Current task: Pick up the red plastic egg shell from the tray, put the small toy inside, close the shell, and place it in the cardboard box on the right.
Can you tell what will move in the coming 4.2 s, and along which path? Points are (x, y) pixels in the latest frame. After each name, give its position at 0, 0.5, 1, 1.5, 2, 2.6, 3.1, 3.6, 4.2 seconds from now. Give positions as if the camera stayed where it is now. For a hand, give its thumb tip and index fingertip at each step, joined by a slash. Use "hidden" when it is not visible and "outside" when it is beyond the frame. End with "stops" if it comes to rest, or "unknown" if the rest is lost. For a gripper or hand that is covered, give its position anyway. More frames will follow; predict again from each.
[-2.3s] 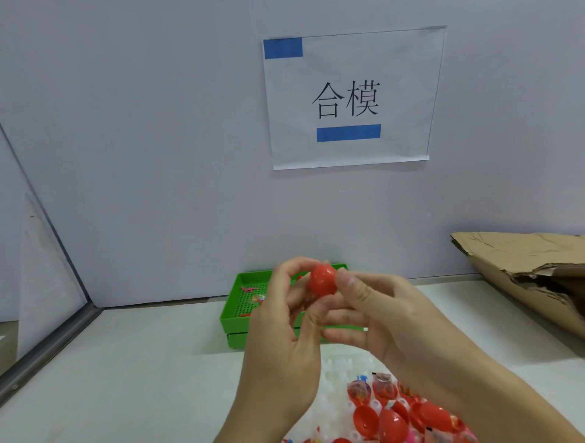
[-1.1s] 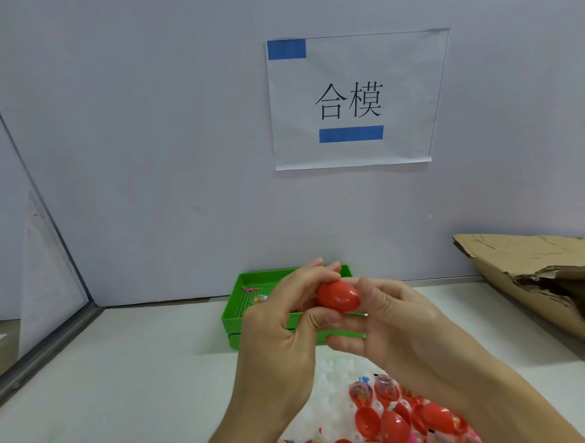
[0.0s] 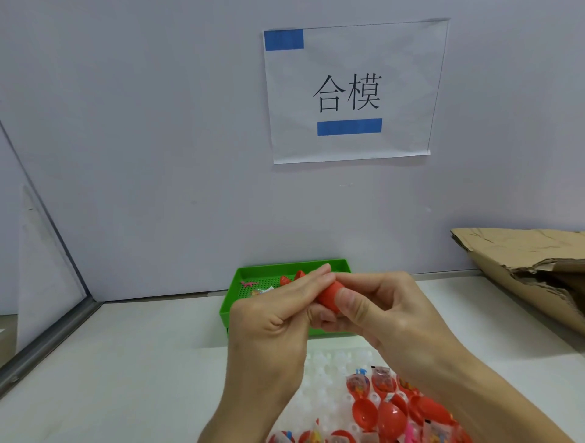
red plastic egg shell: (331, 296) (333, 299) (316, 279) (334, 291) (334, 294) (338, 293) (347, 300) (329, 294) (325, 281)
left hand: (318, 300)/(330, 261) (317, 298)/(332, 261) (322, 283)/(334, 276) (333, 288)/(359, 304) (348, 311)/(347, 248) (360, 316)/(354, 256) (344, 315)/(352, 261) (333, 304)/(347, 280) (346, 302)/(332, 251)
right hand: (329, 287)/(304, 280) (339, 278)/(310, 302) (353, 253)/(323, 303) (320, 316)/(317, 265) (338, 282)/(314, 289) (361, 275)/(317, 300) (343, 277)/(322, 297) (355, 257)/(306, 300) (338, 284)/(325, 285)

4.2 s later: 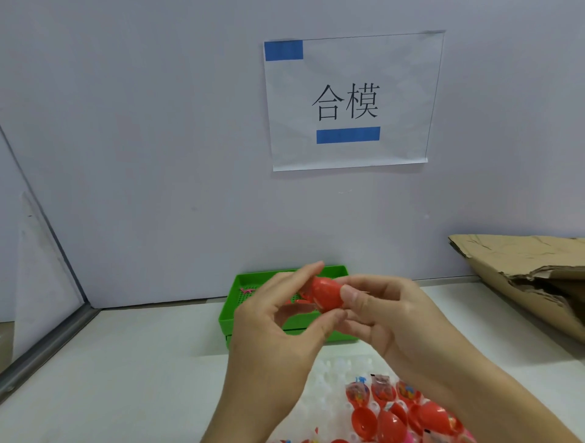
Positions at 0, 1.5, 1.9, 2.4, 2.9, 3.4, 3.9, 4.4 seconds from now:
red plastic egg shell: (325, 293) outside outside hidden hidden hidden hidden hidden
red plastic egg shell: (361, 410) (361, 410) (361, 410) (361, 410) (362, 411) (350, 393) (315, 339) (358, 329)
small blue toy in clear wrapper: (357, 391) (357, 391) (357, 391) (357, 391) (358, 390) (348, 374) (308, 323) (344, 312)
left hand: (345, 311)/(331, 259) (339, 308)/(330, 274) (314, 322)/(323, 323) (357, 395)/(347, 404) (357, 406)/(343, 413) (338, 390)/(328, 395) (319, 331)/(305, 350) (357, 349)/(328, 295)
right hand: (337, 293)/(324, 293) (476, 244)/(459, 238) (381, 297)/(366, 303) (379, 325)/(370, 335) (364, 326)/(358, 337) (360, 328)/(355, 340) (316, 334)/(317, 362) (361, 324)/(360, 352)

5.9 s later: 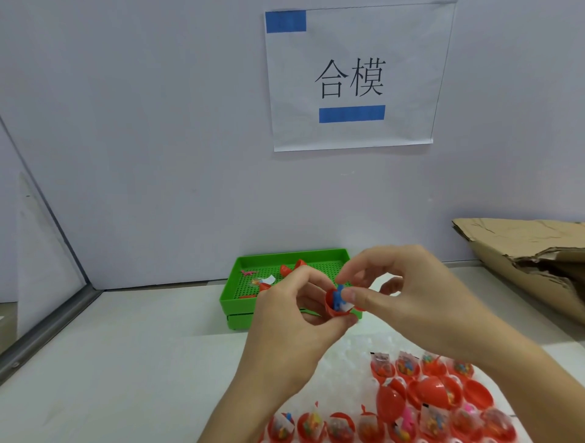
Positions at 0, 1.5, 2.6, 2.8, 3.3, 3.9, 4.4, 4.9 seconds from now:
red plastic egg shell: (344, 304) (351, 292) (346, 286) (348, 287) (349, 278) (347, 284) (346, 273) (346, 282)
small blue toy in clear wrapper: (341, 299) (331, 291) (327, 289) (330, 288) (330, 280) (334, 284) (326, 273) (334, 279)
left hand: (360, 316)/(345, 296) (362, 313)/(342, 287) (358, 307)/(338, 293) (359, 305)/(341, 293) (354, 295)/(343, 274) (364, 294)/(348, 281) (351, 284)/(339, 271) (356, 291)/(347, 281)
right hand: (338, 288)/(337, 287) (368, 275)/(328, 276) (350, 282)/(340, 253) (352, 284)/(341, 256) (355, 275)/(348, 262) (334, 278)/(330, 269) (378, 267)/(350, 262) (361, 281)/(342, 260)

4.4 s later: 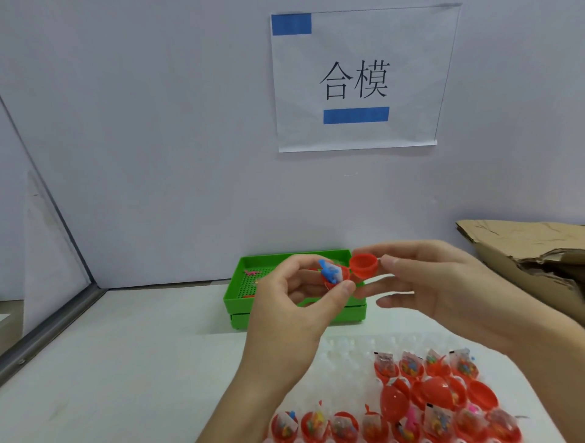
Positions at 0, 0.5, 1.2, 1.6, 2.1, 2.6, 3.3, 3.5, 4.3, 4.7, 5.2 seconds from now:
red plastic egg shell: (351, 271) (351, 280) (349, 273) (348, 276) (347, 277) (347, 275) (343, 270) (343, 270) (342, 277) (341, 282) (329, 275)
small blue toy in clear wrapper: (331, 271) (339, 277) (343, 273) (342, 275) (341, 280) hidden hidden hidden hidden hidden hidden
left hand: (356, 283)/(344, 270) (361, 290)/(352, 279) (362, 284)/(363, 259) (363, 287)/(354, 258) (360, 289)/(358, 269) (360, 292)/(351, 258) (358, 290)/(350, 250) (359, 291)/(352, 251) (345, 291)/(354, 254) (316, 287)/(345, 264) (327, 283)/(344, 268)
right hand: (383, 266)/(354, 261) (366, 279)/(346, 259) (356, 285)/(346, 257) (346, 289)/(344, 259) (347, 292)/(343, 264) (347, 294)/(344, 261) (350, 276)/(341, 253) (357, 280)/(345, 260) (352, 287)/(342, 259) (340, 288)/(340, 279) (330, 282)/(330, 270)

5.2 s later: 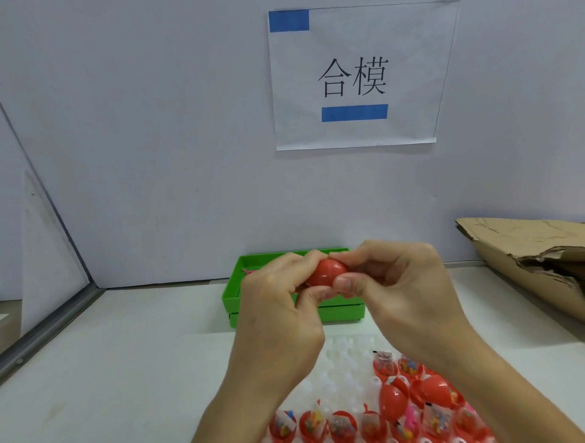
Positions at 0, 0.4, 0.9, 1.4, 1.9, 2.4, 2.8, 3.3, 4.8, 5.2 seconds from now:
red plastic egg shell: (326, 273) (340, 268) (345, 276) (344, 280) (346, 280) (350, 282) (353, 280) (334, 272) (335, 253) (335, 259)
left hand: (324, 281)/(341, 266) (355, 281)/(351, 255) (351, 294)/(357, 248) (350, 296)/(361, 248) (366, 295)/(369, 258) (351, 293)/(358, 247) (364, 298)/(374, 263) (356, 289)/(339, 240) (350, 274)/(337, 243) (354, 282)/(329, 228)
right hand: (328, 280)/(327, 269) (353, 257)/(341, 251) (352, 266)/(315, 277) (343, 273)/(315, 277) (345, 273)/(320, 283) (345, 277)/(319, 277) (362, 274)/(317, 266) (350, 270)/(330, 265) (355, 247)/(334, 237) (346, 257)/(318, 241)

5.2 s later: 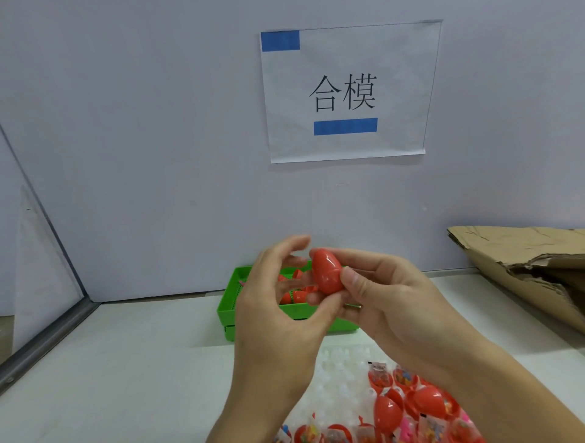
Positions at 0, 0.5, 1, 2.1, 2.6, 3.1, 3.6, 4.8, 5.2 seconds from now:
red plastic egg shell: (326, 271) (316, 281) (328, 277) (325, 285) (330, 284) (330, 290) (337, 277) (438, 250) hidden
left hand: (346, 294)/(320, 241) (352, 291)/(328, 267) (346, 290)/(328, 262) (335, 293)/(341, 272) (361, 294)/(362, 270) (357, 293)/(352, 261) (364, 288)/(354, 265) (331, 291)/(319, 251) (323, 290)/(322, 259)
right hand: (336, 269)/(309, 253) (331, 274)/(317, 277) (339, 270)/(310, 285) (325, 282)/(306, 279) (329, 289)/(305, 289) (333, 296)/(301, 290) (357, 241)/(312, 287) (433, 247)/(428, 243) (492, 241)/(475, 239)

